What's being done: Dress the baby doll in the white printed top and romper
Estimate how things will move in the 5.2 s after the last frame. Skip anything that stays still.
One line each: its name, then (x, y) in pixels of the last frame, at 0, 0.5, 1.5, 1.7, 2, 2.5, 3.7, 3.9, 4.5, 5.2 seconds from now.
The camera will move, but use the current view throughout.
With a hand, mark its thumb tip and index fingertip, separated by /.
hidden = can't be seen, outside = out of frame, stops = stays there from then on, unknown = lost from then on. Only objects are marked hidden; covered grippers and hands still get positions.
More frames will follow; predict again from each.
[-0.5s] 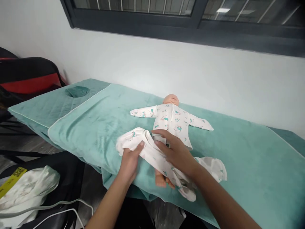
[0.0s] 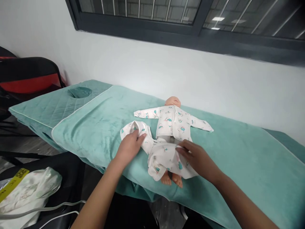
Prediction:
white printed baby pants: (160, 155) (180, 142) (170, 156) (194, 160) (181, 153) (174, 159) (186, 198) (183, 201) (187, 187) (178, 158)
left hand: (146, 134)/(145, 136) (173, 169)/(177, 152) (188, 119)/(181, 106) (218, 144)/(205, 132) (191, 116)/(185, 117) (177, 127)/(176, 124) (186, 182)/(190, 179) (183, 189)/(185, 184) (195, 183)/(199, 173) (180, 138)/(177, 139)
right hand: (179, 147)/(181, 153) (203, 122)/(191, 128) (207, 152)/(199, 155) (209, 127)/(209, 127) (198, 145)/(189, 149) (189, 162)/(180, 165) (197, 186)/(184, 183) (195, 190)/(181, 187) (197, 169)/(194, 169) (197, 148)/(194, 148)

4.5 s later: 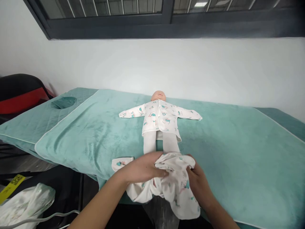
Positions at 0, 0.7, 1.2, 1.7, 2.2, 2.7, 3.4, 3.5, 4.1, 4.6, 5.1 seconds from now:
white printed baby pants: (169, 181) (160, 153) (152, 150) (152, 150) (150, 152) (154, 152) (158, 154) (158, 155) (157, 155) (154, 169) (154, 181)
left hand: (170, 176)/(176, 165) (154, 132)/(153, 134) (147, 128)/(148, 127) (152, 134)/(151, 135) (149, 122)/(150, 124) (153, 136)/(154, 131) (153, 138)/(156, 140) (153, 140)/(156, 134) (152, 138)/(155, 136) (148, 158)/(150, 149) (148, 180)/(146, 169)
right hand: (179, 161)/(178, 161) (180, 139)/(179, 140) (174, 135)/(171, 130) (157, 127)/(156, 129) (153, 144)/(154, 146) (160, 131)/(162, 135) (157, 131)/(154, 131) (156, 132)/(153, 131) (155, 137)/(151, 137) (152, 152)/(156, 152) (151, 162)/(151, 159)

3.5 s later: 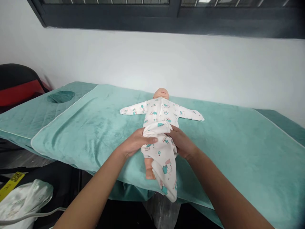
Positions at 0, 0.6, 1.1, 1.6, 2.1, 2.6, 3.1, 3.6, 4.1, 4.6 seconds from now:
white printed baby pants: (161, 154) (160, 154) (157, 168) (155, 179) (156, 178) (154, 170) (153, 157) (155, 162) stops
white printed baby top: (162, 112) (162, 112) (162, 112) (162, 112) (162, 112) (162, 112) (162, 112) (162, 111) (160, 116) (176, 116)
baby doll: (161, 116) (161, 116) (161, 116) (163, 127) (164, 127) (164, 120) stops
left hand: (158, 138)/(159, 133) (156, 137)/(159, 135) (153, 157)/(153, 148) (151, 179)/(148, 167) (144, 172)/(144, 165) (140, 165)/(144, 156) (143, 133)/(142, 131) (156, 126)/(156, 125) (156, 131)/(157, 122) (125, 114)/(124, 117)
right hand: (160, 131)/(157, 129) (159, 135)/(155, 136) (155, 150)/(159, 151) (153, 161)/(154, 158) (153, 160)/(159, 157) (153, 154)/(158, 152) (158, 137)/(163, 140) (165, 126)/(164, 127) (205, 133)/(209, 129) (185, 138)/(181, 133)

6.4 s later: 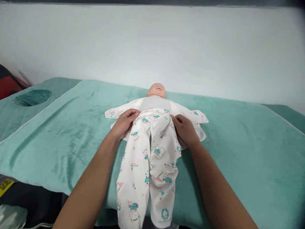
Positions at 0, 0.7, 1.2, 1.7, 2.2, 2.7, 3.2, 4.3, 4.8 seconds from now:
white printed baby pants: (150, 162) (151, 162) (152, 162) (153, 165) (152, 165) (152, 165) (152, 165) (154, 154) (156, 151)
left hand: (140, 113)/(140, 115) (138, 127)/(134, 124) (137, 124)/(133, 119) (136, 120)/(136, 115) (140, 119)/(137, 117) (141, 118)/(138, 120) (141, 118)/(137, 120) (142, 101)/(140, 104) (141, 105)/(143, 104)
right hand: (171, 117)/(174, 124) (172, 127)/(173, 126) (170, 124)/(178, 126) (172, 123)/(175, 119) (174, 118)/(173, 118) (175, 117)/(174, 121) (177, 117)/(175, 119) (170, 101)/(173, 107) (170, 105)/(171, 104)

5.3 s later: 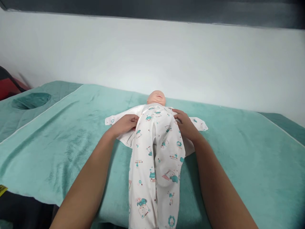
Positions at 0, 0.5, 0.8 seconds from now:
left hand: (140, 124)/(143, 125) (140, 130)/(145, 126) (141, 129)/(145, 125)
right hand: (172, 121)/(171, 122) (169, 128)/(165, 123) (170, 125)/(164, 123)

